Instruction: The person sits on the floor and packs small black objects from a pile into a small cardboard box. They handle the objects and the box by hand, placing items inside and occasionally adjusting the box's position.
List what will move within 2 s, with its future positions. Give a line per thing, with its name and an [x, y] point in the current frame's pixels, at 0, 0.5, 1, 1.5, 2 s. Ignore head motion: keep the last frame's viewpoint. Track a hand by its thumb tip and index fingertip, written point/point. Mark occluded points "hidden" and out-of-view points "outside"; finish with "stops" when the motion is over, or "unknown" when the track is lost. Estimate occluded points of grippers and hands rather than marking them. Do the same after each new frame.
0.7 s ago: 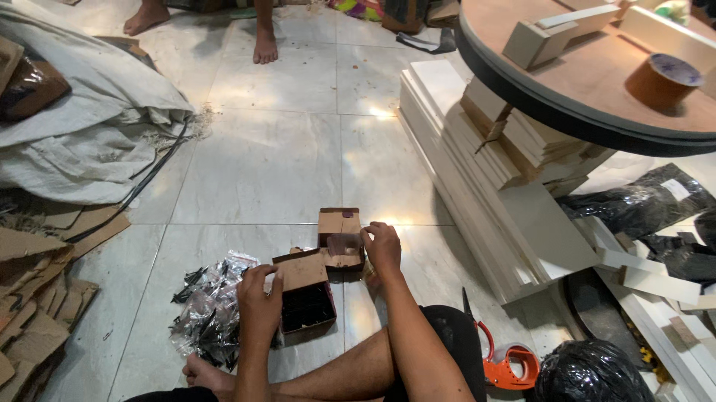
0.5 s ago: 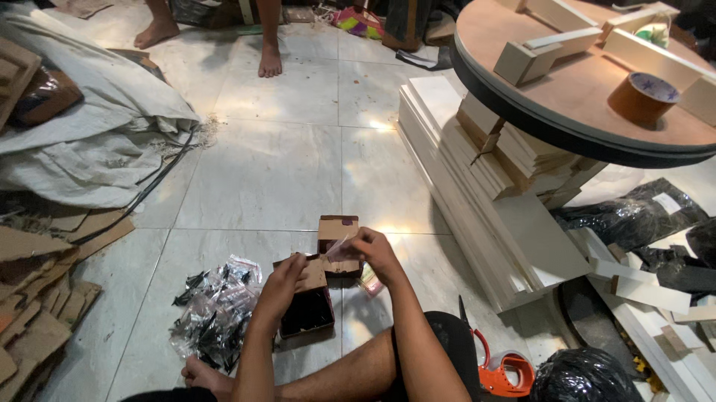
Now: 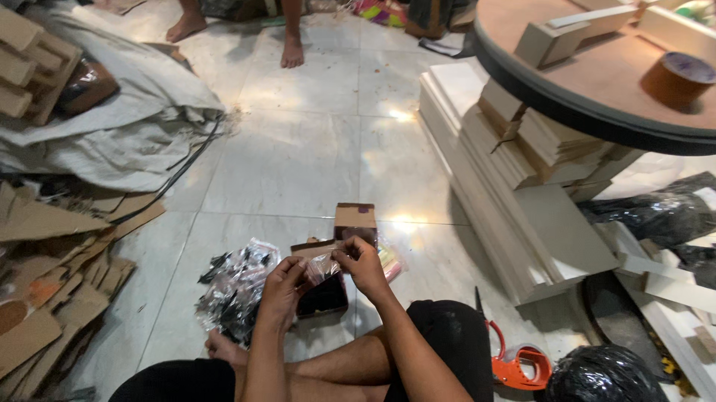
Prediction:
small clear plastic bag: [320, 267] [314, 280] [313, 281] [320, 266] [324, 267]
left hand: [306, 262]/[307, 263] [311, 271]/[312, 277] [316, 285]/[310, 288] [332, 287]/[323, 260] [328, 267]/[328, 251]
right hand: [332, 254]/[339, 248] [315, 280]/[315, 276] [323, 275]/[327, 276] [330, 268]/[328, 264] [331, 261]/[323, 254]

